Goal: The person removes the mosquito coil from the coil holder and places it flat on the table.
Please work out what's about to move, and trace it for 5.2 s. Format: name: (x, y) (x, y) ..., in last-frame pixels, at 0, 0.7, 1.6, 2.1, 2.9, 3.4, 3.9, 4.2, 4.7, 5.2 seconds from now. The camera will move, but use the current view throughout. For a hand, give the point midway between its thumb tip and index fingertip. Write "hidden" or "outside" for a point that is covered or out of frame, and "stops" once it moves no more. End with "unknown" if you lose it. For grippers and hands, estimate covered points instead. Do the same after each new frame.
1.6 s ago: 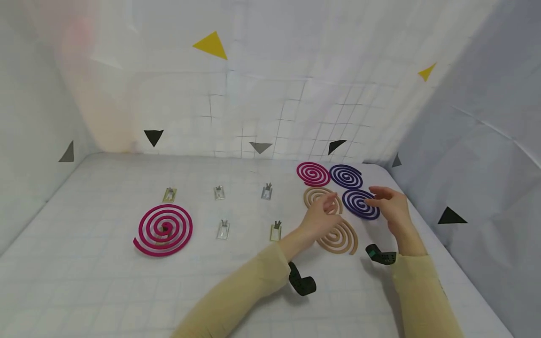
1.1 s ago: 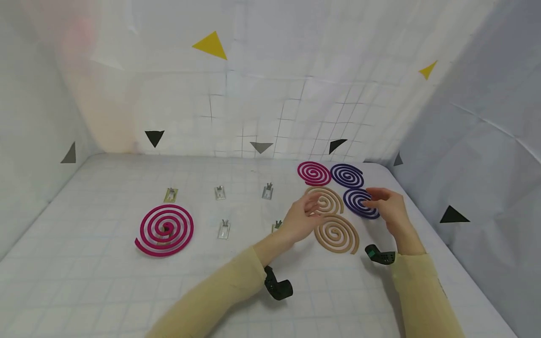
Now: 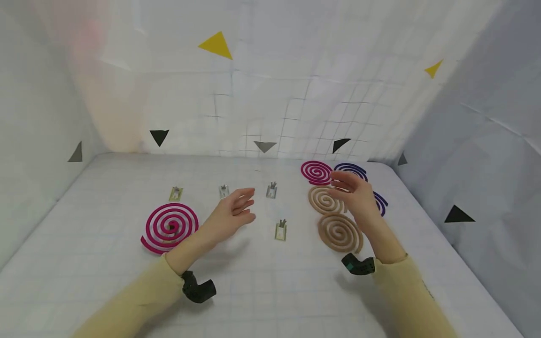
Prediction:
magenta spiral mosquito coil: (172, 228) (172, 228) (172, 228) (171, 228) (170, 228) (170, 227) (171, 228) (170, 227) (171, 224) (174, 217)
left hand: (260, 202) (190, 193) (164, 208) (162, 213) (162, 218) (158, 216) (159, 218) (158, 218) (156, 216) (159, 210)
right hand: (335, 182) (252, 192) (203, 212) (200, 224) (196, 229) (196, 228) (196, 224) (196, 223) (197, 220) (201, 213)

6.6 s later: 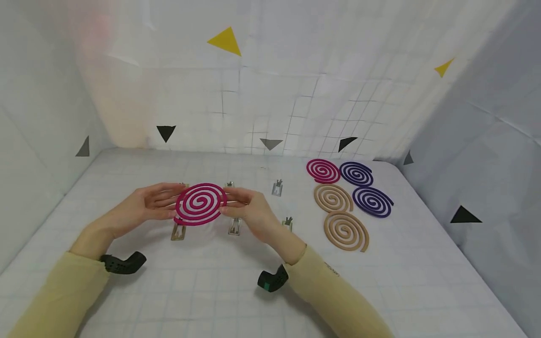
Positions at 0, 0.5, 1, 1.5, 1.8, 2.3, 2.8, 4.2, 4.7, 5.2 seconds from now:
magenta spiral mosquito coil: (201, 204) (222, 205) (248, 209) (279, 206) (297, 206) (320, 207) (343, 212) (386, 230) (395, 237) (395, 240)
left hand: (186, 199) (208, 199) (234, 204) (266, 200) (285, 201) (309, 202) (334, 207) (380, 225) (388, 233) (389, 236)
right hand: (227, 199) (249, 202) (273, 207) (304, 203) (324, 204) (344, 206) (366, 207) (407, 222) (413, 225) (412, 220)

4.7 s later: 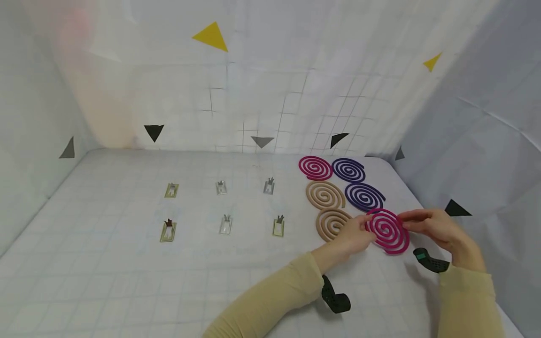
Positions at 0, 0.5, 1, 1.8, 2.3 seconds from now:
left hand: (380, 228) (381, 231) (390, 238) (388, 237) (384, 231)

